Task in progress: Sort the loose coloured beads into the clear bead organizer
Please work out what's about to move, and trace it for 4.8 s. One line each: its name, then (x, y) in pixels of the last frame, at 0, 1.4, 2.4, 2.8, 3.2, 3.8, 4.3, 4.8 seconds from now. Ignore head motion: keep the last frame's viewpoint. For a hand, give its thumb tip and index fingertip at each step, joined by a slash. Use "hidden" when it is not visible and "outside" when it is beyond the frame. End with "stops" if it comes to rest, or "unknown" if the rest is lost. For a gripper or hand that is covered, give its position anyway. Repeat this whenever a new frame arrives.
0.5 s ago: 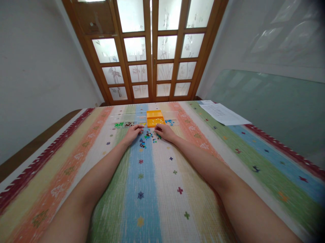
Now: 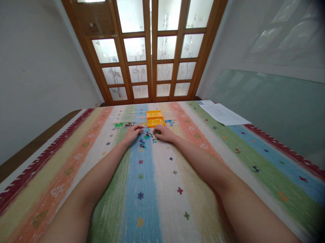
small blue bead: hidden hidden hidden hidden (153, 131) (154, 130) (157, 127) (165, 121)
right hand: (157, 135)/(155, 135) (155, 138)/(154, 137) (155, 137)/(154, 137) (155, 136)/(155, 137) (155, 136)/(155, 137) (156, 132)/(155, 132) (157, 129)/(158, 130) (164, 122)/(164, 122)

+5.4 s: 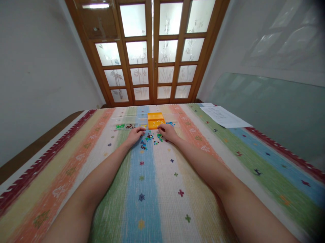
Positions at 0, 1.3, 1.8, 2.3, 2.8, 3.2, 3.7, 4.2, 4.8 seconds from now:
left hand: (144, 132)/(146, 130) (148, 138)/(153, 136) stops
right hand: (160, 130)/(158, 130) (160, 133)/(160, 134) (162, 135)/(160, 136) (161, 136)/(160, 136) (161, 135)/(160, 135) (163, 128)/(161, 127) (164, 129)/(160, 127) (161, 134)/(160, 135) (160, 133)/(160, 134)

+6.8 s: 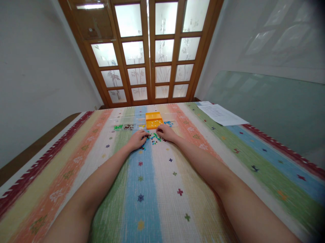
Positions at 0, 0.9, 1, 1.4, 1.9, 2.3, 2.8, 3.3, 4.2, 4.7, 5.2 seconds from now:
small blue bead: hidden hidden (157, 130) (158, 128) (164, 122) (165, 122) hidden hidden hidden hidden hidden
left hand: (146, 138)/(151, 136) (146, 138)/(151, 136) (146, 138)/(151, 136) (146, 138)/(151, 136) (146, 138)/(151, 137) (146, 138)/(151, 137) (141, 133)/(144, 132) (140, 138)/(144, 138) (142, 137)/(143, 137) (145, 136)/(148, 133) (144, 137)/(145, 137)
right hand: (159, 132)/(158, 133) (159, 133)/(158, 133) (159, 132)/(158, 133) (159, 129)/(158, 130) (163, 122)/(163, 124) (164, 122)/(165, 123) (164, 121)/(164, 125) (159, 127)/(161, 131) (158, 130)/(159, 133) stops

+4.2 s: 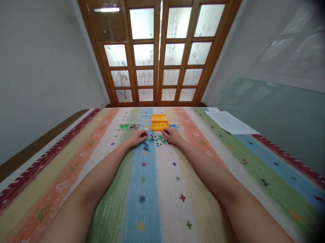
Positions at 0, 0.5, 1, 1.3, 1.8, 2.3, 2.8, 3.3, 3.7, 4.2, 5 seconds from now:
small brown bead: hidden hidden hidden (149, 136) (129, 125) (132, 126) hidden hidden hidden hidden hidden
small green bead: hidden hidden hidden hidden hidden hidden hidden hidden (149, 139) (145, 132) (123, 124)
left hand: (147, 138)/(147, 138) (150, 137)/(153, 134) (149, 138)/(150, 138) (149, 137)/(150, 137) (134, 125)/(134, 125) (134, 127)/(135, 125) (139, 130)/(141, 129) (147, 138)/(150, 138) (148, 141)/(150, 140) (145, 133)/(146, 134) (124, 125)/(123, 123)
right hand: (163, 132)/(164, 135) (162, 133)/(163, 136) (162, 133)/(163, 136) (161, 133)/(163, 137) (161, 133)/(163, 137) (150, 144)/(146, 139) (151, 140)/(147, 137) (176, 121)/(172, 122) (168, 126)/(166, 128) (164, 128)/(164, 131) (162, 133)/(162, 135)

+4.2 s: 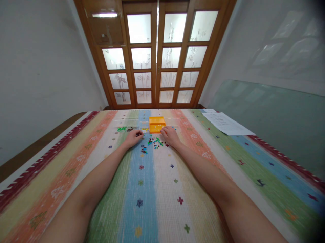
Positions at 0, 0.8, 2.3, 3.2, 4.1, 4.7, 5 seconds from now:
small green bead: (142, 134) (120, 127) hidden hidden hidden hidden hidden
left hand: (143, 135)/(143, 136) (121, 128)/(120, 125) (133, 131)/(135, 130) (145, 139)/(148, 139) (138, 134)/(140, 134) (130, 128)/(131, 127) (133, 130)/(135, 127)
right hand: (162, 131)/(161, 134) (159, 135)/(159, 137) (155, 141)/(152, 141) (159, 134)/(157, 130) (156, 139)/(153, 140) (152, 142)/(149, 138) (153, 141)/(149, 139)

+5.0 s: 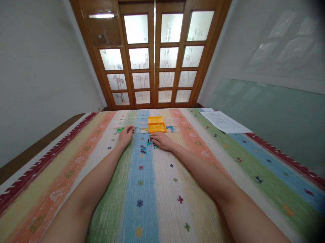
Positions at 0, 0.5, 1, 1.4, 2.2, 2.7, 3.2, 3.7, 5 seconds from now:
small green bead: hidden hidden hidden (148, 138) (118, 127) hidden hidden hidden hidden
left hand: (132, 130)/(134, 127) (147, 141)/(152, 138) (147, 140)/(151, 137) (147, 140)/(151, 138) (116, 127)/(119, 125) (138, 136)/(140, 137) (143, 155)/(147, 145) (148, 143)/(148, 139) (155, 147)/(157, 141)
right hand: (152, 141)/(148, 139) (154, 135)/(152, 137) (154, 136)/(152, 137) (154, 136)/(152, 137) (154, 136)/(152, 138) (154, 137)/(152, 138) (154, 137)/(153, 139) (160, 132)/(160, 135) (162, 131)/(159, 132)

